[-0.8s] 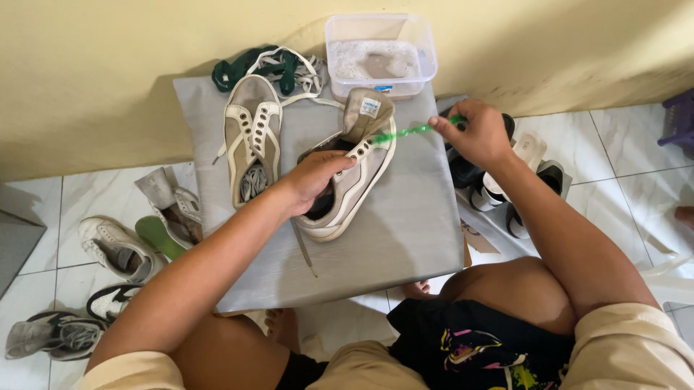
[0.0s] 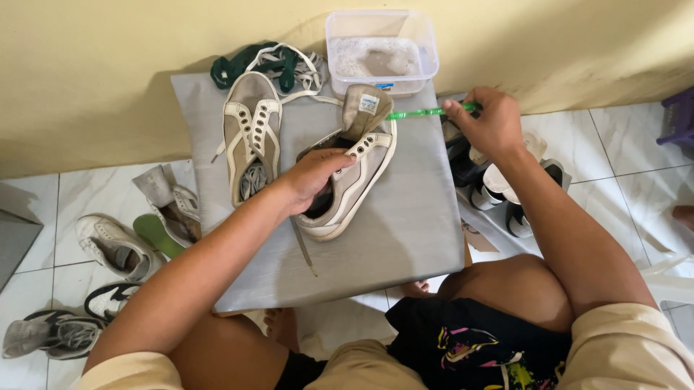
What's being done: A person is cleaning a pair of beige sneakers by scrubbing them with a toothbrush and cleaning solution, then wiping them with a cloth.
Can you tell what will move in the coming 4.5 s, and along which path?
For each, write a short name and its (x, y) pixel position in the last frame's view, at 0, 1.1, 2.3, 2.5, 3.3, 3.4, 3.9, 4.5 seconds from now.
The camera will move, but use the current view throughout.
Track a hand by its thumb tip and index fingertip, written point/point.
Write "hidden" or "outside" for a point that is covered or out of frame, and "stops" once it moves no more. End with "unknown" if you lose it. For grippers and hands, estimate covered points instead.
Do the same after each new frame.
green toothbrush: (429, 112) (425, 115) (421, 124) (414, 141) (414, 117) (403, 128) (414, 119) (415, 113)
left hand: (353, 160)/(358, 156) (354, 150)/(362, 151) (362, 117)/(373, 137) (374, 134)/(372, 142) (380, 154)/(370, 153) (381, 152)/(373, 152) (376, 153)/(368, 151) (374, 152)/(369, 151)
right hand: (446, 107)/(463, 114) (436, 106)/(449, 118) (440, 117)/(454, 135) (436, 127)/(447, 136) (433, 113)/(445, 129) (426, 120)/(438, 131) (433, 117)/(446, 132) (433, 112)/(444, 126)

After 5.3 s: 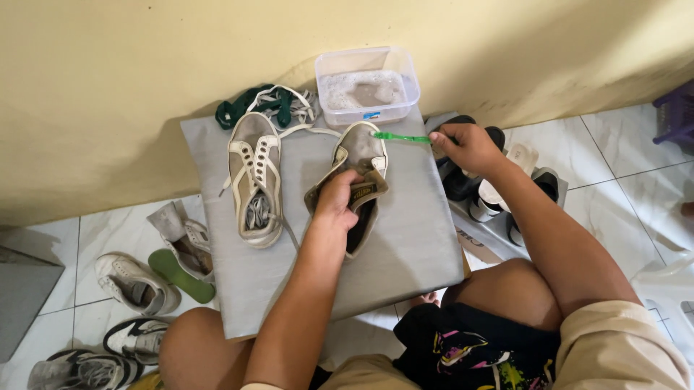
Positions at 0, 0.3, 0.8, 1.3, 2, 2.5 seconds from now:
green toothbrush: (418, 139) (400, 133) (396, 145) (398, 150) (400, 139) (404, 136)
right hand: (434, 133)/(443, 148) (419, 127)/(432, 147) (413, 139)/(431, 156) (418, 140)/(433, 148) (421, 133)/(434, 150) (420, 132)/(433, 149)

